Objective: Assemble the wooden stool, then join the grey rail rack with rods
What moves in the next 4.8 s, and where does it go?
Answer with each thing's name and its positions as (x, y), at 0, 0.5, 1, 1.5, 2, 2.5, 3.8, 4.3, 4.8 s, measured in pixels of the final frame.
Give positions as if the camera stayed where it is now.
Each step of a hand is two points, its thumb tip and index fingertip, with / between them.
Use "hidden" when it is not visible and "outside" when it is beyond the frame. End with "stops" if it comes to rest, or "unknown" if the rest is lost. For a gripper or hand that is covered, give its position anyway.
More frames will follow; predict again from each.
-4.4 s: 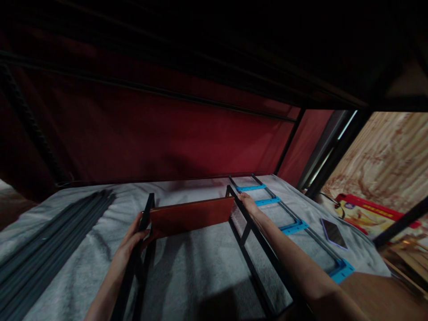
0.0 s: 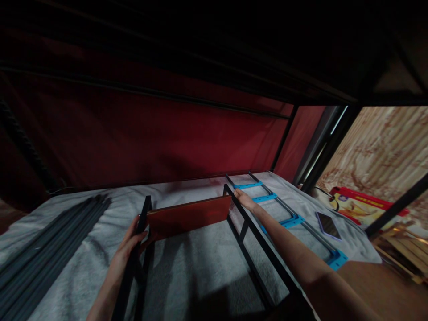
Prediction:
wooden two-tier stool with black metal frame: (191, 219) (191, 219) (192, 218) (191, 220) (191, 223) (194, 232) (194, 232) (197, 238) (199, 232)
left hand: (147, 232)/(141, 216) (146, 232)/(143, 215) (147, 234)/(147, 221) (147, 232)/(145, 216) (143, 227)/(139, 216) (104, 256)/(110, 246) outside outside outside
right hand: (231, 192)/(236, 197) (232, 196)/(237, 199) (232, 195)/(236, 198) (234, 200)/(233, 197) (236, 205)/(235, 202) (290, 258)/(276, 251) (298, 279)/(288, 274) (306, 295)/(298, 290) (301, 287)/(301, 294)

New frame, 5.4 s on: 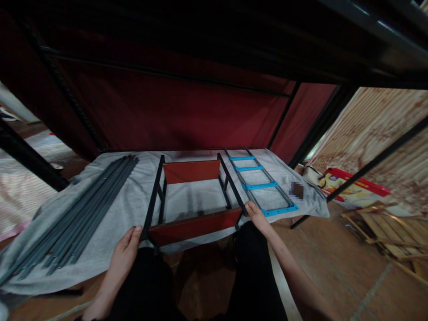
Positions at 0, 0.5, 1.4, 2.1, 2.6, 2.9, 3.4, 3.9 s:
wooden two-tier stool with black metal frame: (192, 177) (193, 176) (192, 175) (193, 174) (192, 173) (191, 174) (193, 167) (194, 128)
left hand: (143, 228)/(144, 233) (144, 229)/(142, 234) (146, 203)/(152, 208) (151, 177)/(148, 179) (158, 161)/(160, 167) (165, 162)/(165, 166) (160, 154)/(161, 157) (141, 103)/(145, 108)

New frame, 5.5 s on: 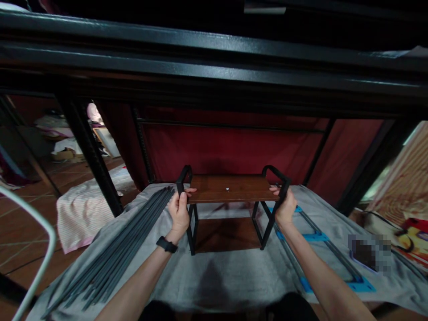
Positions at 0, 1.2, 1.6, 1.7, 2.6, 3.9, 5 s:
left hand: (183, 193)/(191, 194) (191, 197)/(189, 195) (190, 201)/(188, 193) (190, 202)/(186, 192) (190, 214)/(182, 200) (197, 273)/(202, 273) (196, 291)/(203, 289)
right hand: (287, 191)/(276, 194) (281, 188)/(278, 184) (280, 192)/(279, 188) (281, 193)/(280, 190) (279, 202)/(281, 193) (276, 270)/(273, 269) (271, 291)/(263, 279)

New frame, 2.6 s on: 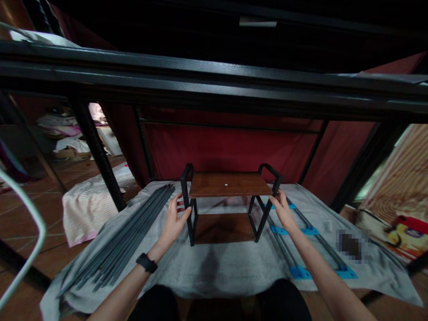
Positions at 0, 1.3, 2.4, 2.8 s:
left hand: (190, 207)/(183, 195) (196, 262)/(200, 262) (194, 277)/(201, 277) (191, 271)/(198, 271)
right hand: (271, 197)/(273, 190) (268, 259)/(265, 260) (263, 279)/(256, 269) (261, 280)/(253, 269)

